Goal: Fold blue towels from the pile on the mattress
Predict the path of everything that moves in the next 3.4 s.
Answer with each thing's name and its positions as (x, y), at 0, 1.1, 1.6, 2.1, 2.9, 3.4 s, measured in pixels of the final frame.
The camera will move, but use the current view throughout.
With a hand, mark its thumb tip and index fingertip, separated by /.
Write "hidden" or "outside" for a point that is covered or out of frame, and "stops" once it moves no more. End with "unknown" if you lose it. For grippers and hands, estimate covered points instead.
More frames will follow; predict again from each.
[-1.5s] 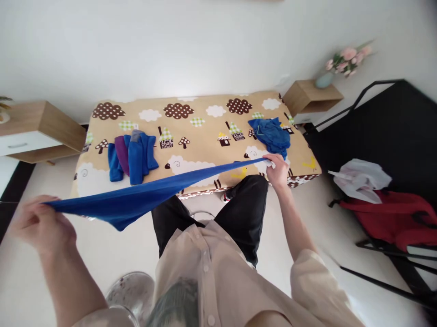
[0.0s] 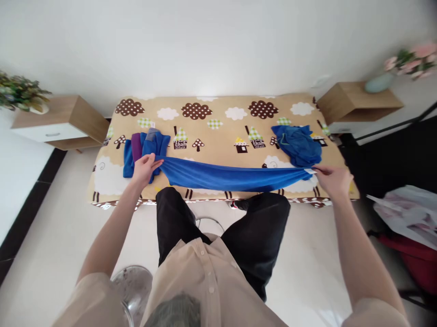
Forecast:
blue towel: (234, 178) (223, 157) (222, 160) stops
left hand: (156, 152)/(154, 159) (175, 168)/(175, 170) (173, 176)/(173, 177) (174, 184)/(174, 184) (169, 182)/(169, 183) (170, 182)/(170, 183)
right hand: (314, 171)/(312, 167) (270, 174)/(269, 174) (275, 178)/(273, 177) (266, 185)/(264, 182) (270, 179)/(271, 179) (269, 180)/(271, 180)

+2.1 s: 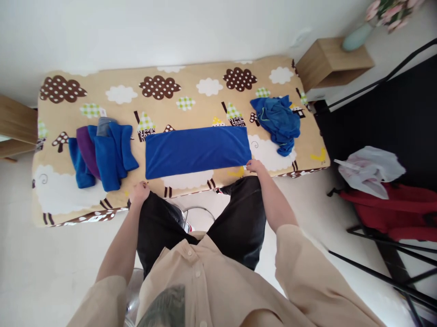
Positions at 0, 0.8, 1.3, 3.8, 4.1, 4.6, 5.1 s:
blue towel: (197, 151) (197, 150) (199, 150) (203, 153) (201, 151) (204, 146) (206, 149)
left hand: (148, 187)/(147, 186) (141, 185)/(141, 186) (141, 185)/(143, 186) (146, 183)/(145, 185) (144, 178)/(144, 182) (150, 147)/(151, 144) (154, 138)/(154, 139)

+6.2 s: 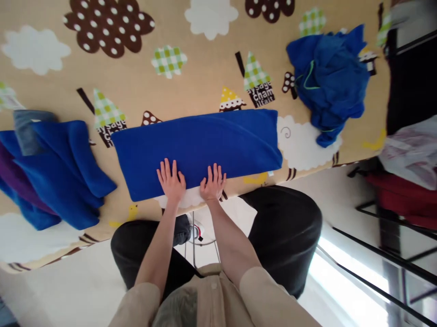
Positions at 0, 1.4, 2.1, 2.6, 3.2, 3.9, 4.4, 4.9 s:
right hand: (206, 179)/(209, 166) (271, 106)/(270, 104) (246, 119)/(254, 107) (183, 149)/(183, 133) (260, 111)/(267, 102) (268, 142)/(278, 131) (283, 143)/(299, 134) (201, 206)/(196, 195)

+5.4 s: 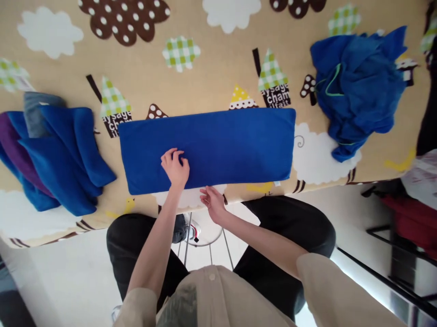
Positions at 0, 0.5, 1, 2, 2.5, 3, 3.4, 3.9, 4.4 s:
blue towel: (208, 150) (209, 151) (208, 150) (214, 147) (224, 150) (163, 227) (198, 230) (204, 233) (185, 150)
left hand: (182, 159)/(183, 152) (209, 117)/(210, 115) (208, 111)/(209, 113) (211, 90)/(206, 89) unknown
right hand: (205, 186)/(208, 189) (208, 182)/(209, 184) (212, 182)/(212, 184) (224, 211)/(228, 217) unknown

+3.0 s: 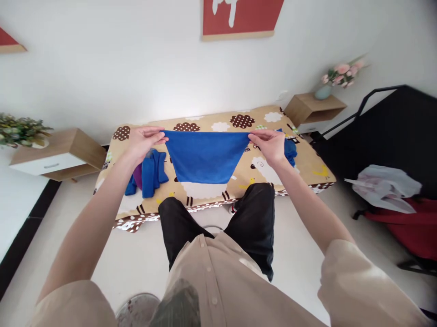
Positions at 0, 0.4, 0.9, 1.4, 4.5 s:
blue towel: (206, 155) (215, 170) (218, 196) (209, 156) (210, 192)
left hand: (169, 133)/(164, 129) (177, 161)/(174, 158) (181, 184)/(179, 184) (180, 143)/(179, 141) (193, 163)/(192, 164)
right hand: (247, 134)/(251, 133) (250, 155)/(253, 154) (245, 175)/(248, 174) (231, 136)/(235, 135) (218, 157)/(221, 158)

